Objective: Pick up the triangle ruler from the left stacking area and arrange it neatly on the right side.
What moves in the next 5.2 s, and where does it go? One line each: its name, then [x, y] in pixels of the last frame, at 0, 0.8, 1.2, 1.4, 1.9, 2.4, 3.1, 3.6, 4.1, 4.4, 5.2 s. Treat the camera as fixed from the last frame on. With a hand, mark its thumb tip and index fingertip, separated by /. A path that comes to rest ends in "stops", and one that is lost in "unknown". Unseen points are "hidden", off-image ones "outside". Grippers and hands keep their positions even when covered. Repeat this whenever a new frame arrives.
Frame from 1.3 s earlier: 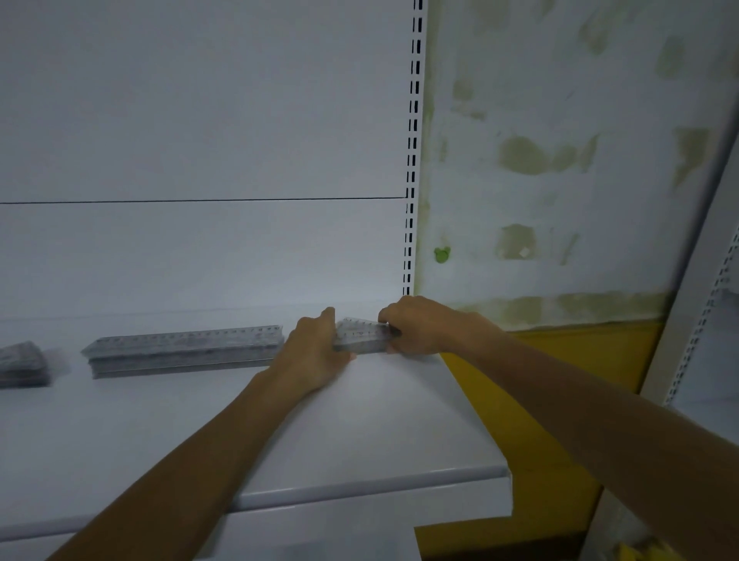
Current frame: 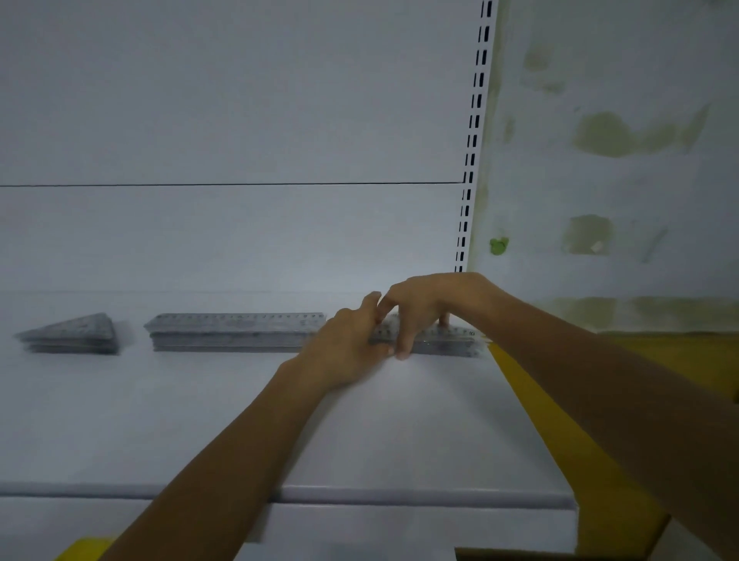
left hand: [395, 343]/[382, 290] [373, 339]/[377, 311] [361, 340]/[383, 312] [358, 339]/[373, 315] [395, 338]/[379, 304] [396, 341]/[380, 305] [396, 337]/[384, 297] [396, 323]/[381, 291] [392, 327]/[375, 312] [402, 327]/[379, 297] [150, 305]/[159, 280]
right hand: [398, 357]/[369, 318] [464, 361]/[443, 311] [480, 355]/[477, 338] [475, 355]/[471, 335] [402, 357]/[399, 295] [410, 354]/[371, 312] [409, 355]/[374, 310] [469, 356]/[466, 331] [463, 353]/[463, 341] [464, 356]/[455, 326] [313, 343]/[326, 289]

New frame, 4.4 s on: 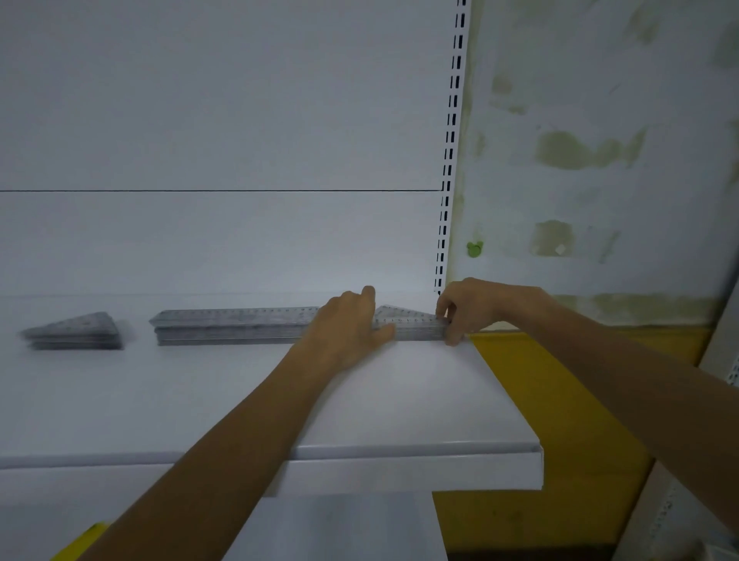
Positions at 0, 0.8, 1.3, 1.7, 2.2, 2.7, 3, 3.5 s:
left hand: [391, 318]/[368, 292] [160, 299]/[164, 278] [177, 324]/[162, 302] [173, 340]/[156, 291] [13, 337]/[18, 311] [24, 346]/[44, 327] [24, 345]/[48, 329] [42, 338]/[49, 330]
right hand: [446, 342]/[437, 318] [311, 332]/[322, 284] [312, 349]/[310, 332] [307, 347]/[320, 307] [97, 346]/[115, 309] [124, 336]/[131, 335] [136, 335]/[135, 331] [123, 336]/[107, 337]

